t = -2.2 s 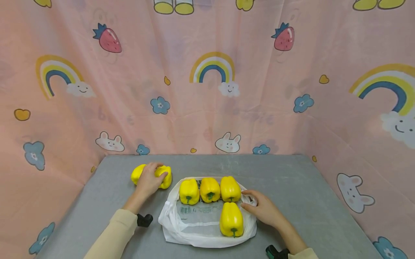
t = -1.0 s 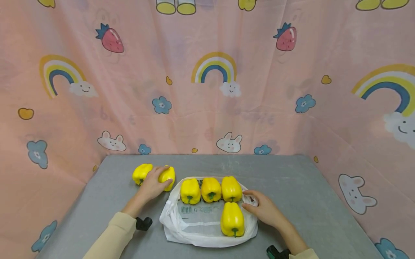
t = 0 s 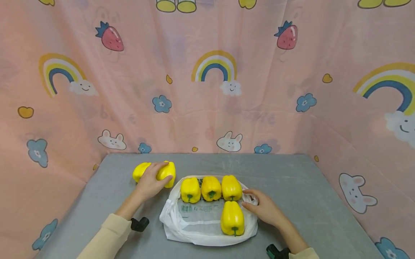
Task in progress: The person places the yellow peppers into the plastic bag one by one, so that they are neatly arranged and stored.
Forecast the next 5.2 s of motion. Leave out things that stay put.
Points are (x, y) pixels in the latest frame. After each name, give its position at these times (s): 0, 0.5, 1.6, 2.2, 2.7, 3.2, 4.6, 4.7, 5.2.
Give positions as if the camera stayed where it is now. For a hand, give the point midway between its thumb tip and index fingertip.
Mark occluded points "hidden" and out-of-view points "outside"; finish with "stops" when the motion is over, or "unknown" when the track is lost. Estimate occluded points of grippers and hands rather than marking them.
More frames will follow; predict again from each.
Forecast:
yellow bell pepper: (166, 175) (168, 173) (183, 180) (192, 189) (199, 199) (203, 207) (209, 215) stops
left hand: (177, 170) (179, 169) (193, 176) (203, 184) (211, 192) (214, 200) (219, 203) (219, 203) (210, 197)

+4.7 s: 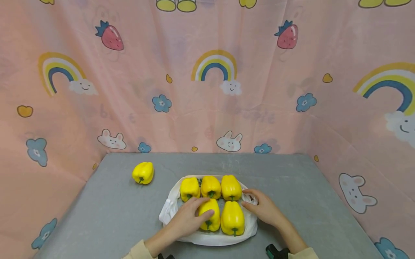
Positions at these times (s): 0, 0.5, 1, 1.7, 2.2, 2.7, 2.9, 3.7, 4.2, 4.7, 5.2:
left hand: (218, 203) (210, 197) (197, 187) (182, 175) (169, 167) (158, 161) (154, 159) (149, 164) (154, 167) stops

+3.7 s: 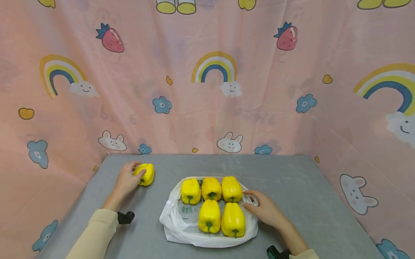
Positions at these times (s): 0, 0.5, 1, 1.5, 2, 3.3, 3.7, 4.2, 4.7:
yellow bell pepper: (145, 175) (146, 175) (146, 175) (148, 176) (156, 177) (171, 183) (176, 191) (182, 203) (184, 211)
left hand: (150, 166) (155, 169) (155, 169) (158, 170) (165, 171) (181, 178) (187, 186) (193, 195) (195, 202)

